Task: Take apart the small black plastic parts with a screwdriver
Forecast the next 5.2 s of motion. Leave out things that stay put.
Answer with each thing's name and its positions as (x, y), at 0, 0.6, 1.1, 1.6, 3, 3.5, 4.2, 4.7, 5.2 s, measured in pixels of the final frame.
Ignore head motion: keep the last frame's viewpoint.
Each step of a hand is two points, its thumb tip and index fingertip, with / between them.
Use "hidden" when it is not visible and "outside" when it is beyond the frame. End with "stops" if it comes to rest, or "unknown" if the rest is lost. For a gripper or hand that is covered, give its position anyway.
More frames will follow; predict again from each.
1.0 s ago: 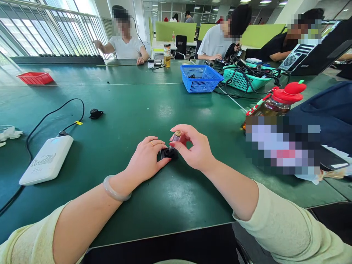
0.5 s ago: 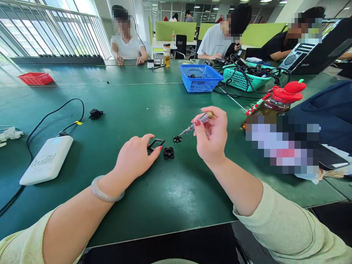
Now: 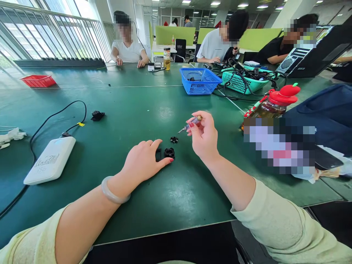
clear-handled screwdriver: (190, 125) (192, 131) (188, 132) (187, 133) (183, 136) stops
black rectangular plastic frame: (158, 153) hidden hidden hidden (76, 155) (76, 155) (76, 155) (77, 153) (78, 152)
black square plastic housing: (169, 153) (168, 153) (168, 154) (138, 145) (89, 149) stops
small black plastic insert: (174, 140) (172, 148) (172, 151) (140, 142) hidden hidden hidden hidden (91, 148)
left hand: (171, 157)/(161, 142) (170, 157)/(174, 147) (170, 156)/(173, 152) (140, 144)/(142, 141) unknown
right hand: (189, 123)/(191, 116) (195, 122)/(198, 118) (192, 123)/(195, 119) (189, 125)/(191, 120) (183, 129)/(183, 122) (181, 132)/(181, 124) stops

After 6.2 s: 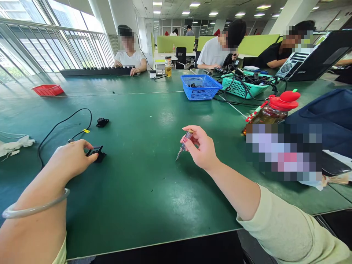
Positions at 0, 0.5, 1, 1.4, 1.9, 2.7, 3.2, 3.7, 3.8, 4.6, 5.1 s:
clear-handled screwdriver: (184, 144) (185, 143) (184, 144) (181, 144) (194, 141) (189, 151) (184, 148) (184, 146) (184, 146) (188, 141) (190, 141)
black rectangular plastic frame: (95, 151) (98, 153) (133, 155) (161, 156) (174, 165) stops
black square plastic housing: (98, 158) (98, 158) (134, 156) (162, 155) (174, 163) stops
right hand: (182, 139)/(182, 131) (183, 139)/(182, 131) (183, 139)/(182, 131) (176, 144)/(176, 140) (190, 134)/(194, 141) (183, 148)/(187, 154) (172, 148)/(181, 149) (174, 142)/(184, 147) (175, 142)/(184, 147) (183, 131)/(191, 138) (191, 134)/(193, 135)

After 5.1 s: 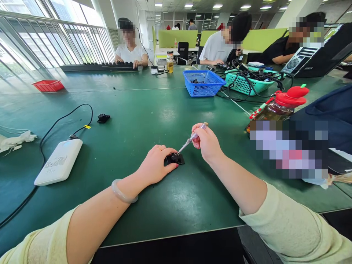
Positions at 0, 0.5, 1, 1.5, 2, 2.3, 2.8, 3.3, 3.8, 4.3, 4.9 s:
clear-handled screwdriver: (192, 138) (192, 141) (194, 142) (195, 138) (200, 138) (194, 142) (197, 136) (185, 143) (180, 144) (183, 144) (189, 142)
small black plastic insert: (175, 155) (175, 155) (175, 155) (174, 153) (175, 153) (175, 153) (179, 142) stops
right hand: (193, 131)/(195, 132) (196, 134)/(200, 136) (198, 136)/(202, 138) (201, 129)/(202, 133) (203, 125)/(204, 133) (194, 130)/(196, 138) (199, 125)/(199, 134) (176, 141)/(181, 138) (178, 143)/(173, 137) (182, 142)/(175, 132) (187, 139)/(186, 132)

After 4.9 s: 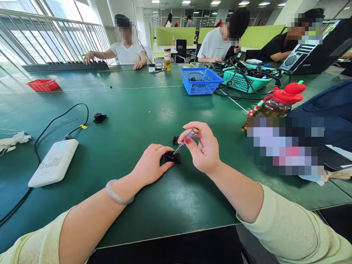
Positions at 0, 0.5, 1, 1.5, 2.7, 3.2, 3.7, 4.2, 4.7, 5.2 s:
clear-handled screwdriver: (186, 141) (174, 146) (184, 144) (183, 143) (189, 132) (191, 132) (191, 133) (189, 134) stops
black rectangular plastic frame: (171, 160) (167, 160) (169, 158) (170, 159) hidden hidden hidden (78, 165) stops
black square plastic housing: (172, 157) (169, 158) (171, 155) (171, 156) (171, 156) (112, 147) (87, 150) (90, 156) stops
small black plastic insert: (175, 141) (175, 141) (175, 141) (175, 141) hidden hidden hidden (74, 145) (77, 149) (77, 144)
left hand: (172, 162)/(174, 152) (173, 161)/(173, 157) (172, 162)/(174, 153) (172, 161)/(174, 151) (175, 161)/(178, 155) (116, 148)/(120, 143) (95, 145)/(93, 146) (77, 145)/(79, 136) (87, 148)/(86, 145) (81, 144)/(77, 142)
right hand: (184, 138)/(182, 130) (170, 148)/(170, 142) (183, 141)/(177, 137) (180, 139)/(178, 131) (190, 124)/(191, 125) (190, 125)/(190, 124) (190, 125)/(190, 125) stops

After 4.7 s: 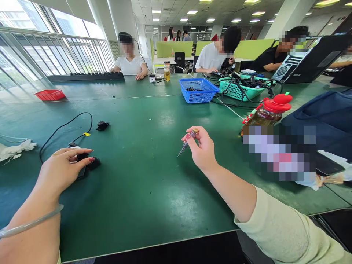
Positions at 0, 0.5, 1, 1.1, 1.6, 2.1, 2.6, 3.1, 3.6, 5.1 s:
black rectangular plastic frame: (82, 172) (82, 172) (82, 172) (82, 172) (82, 172) (82, 172) (82, 169) (83, 155) (96, 160) (144, 167)
black square plastic housing: (94, 164) (94, 164) (94, 164) (94, 164) (94, 164) (94, 164) (94, 164) (94, 164) (95, 163) (145, 165)
small black plastic insert: (82, 156) (82, 151) hidden hidden hidden (94, 160) (94, 160) (94, 160) hidden hidden
left hand: (91, 155)/(89, 152) (86, 151)/(82, 149) (85, 151)/(83, 157) (88, 151)/(85, 157) (94, 152)/(95, 155) (77, 155)/(71, 155) (91, 170)/(81, 174) (83, 157)/(82, 163) (98, 163)/(94, 159) (143, 169)/(148, 158)
right hand: (186, 135)/(186, 133) (186, 135)/(186, 133) (185, 135)/(185, 134) (185, 135)/(185, 134) (185, 136)/(184, 134) (185, 137)/(184, 134) (185, 137)/(184, 134) (184, 138)/(183, 135) (183, 138)/(183, 135) (178, 142)/(178, 142)

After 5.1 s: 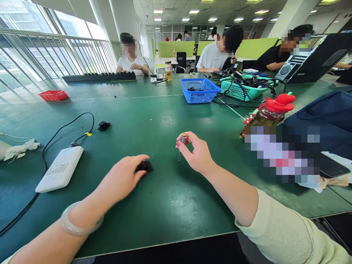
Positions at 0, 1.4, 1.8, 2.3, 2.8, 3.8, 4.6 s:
clear-handled screwdriver: (181, 146) (185, 153) (187, 151) (191, 150) (189, 150) (188, 148) (191, 149)
black rectangular plastic frame: (144, 167) (169, 163) stops
black square plastic housing: (145, 166) (170, 161) stops
left hand: (143, 169)/(148, 159) (171, 167)/(173, 159) stops
right hand: (178, 142)/(178, 142) (178, 148)/(182, 156) (182, 138)/(188, 156) (190, 131)/(193, 153) (189, 134)/(191, 154) (188, 127)/(190, 150) (196, 122)/(193, 148)

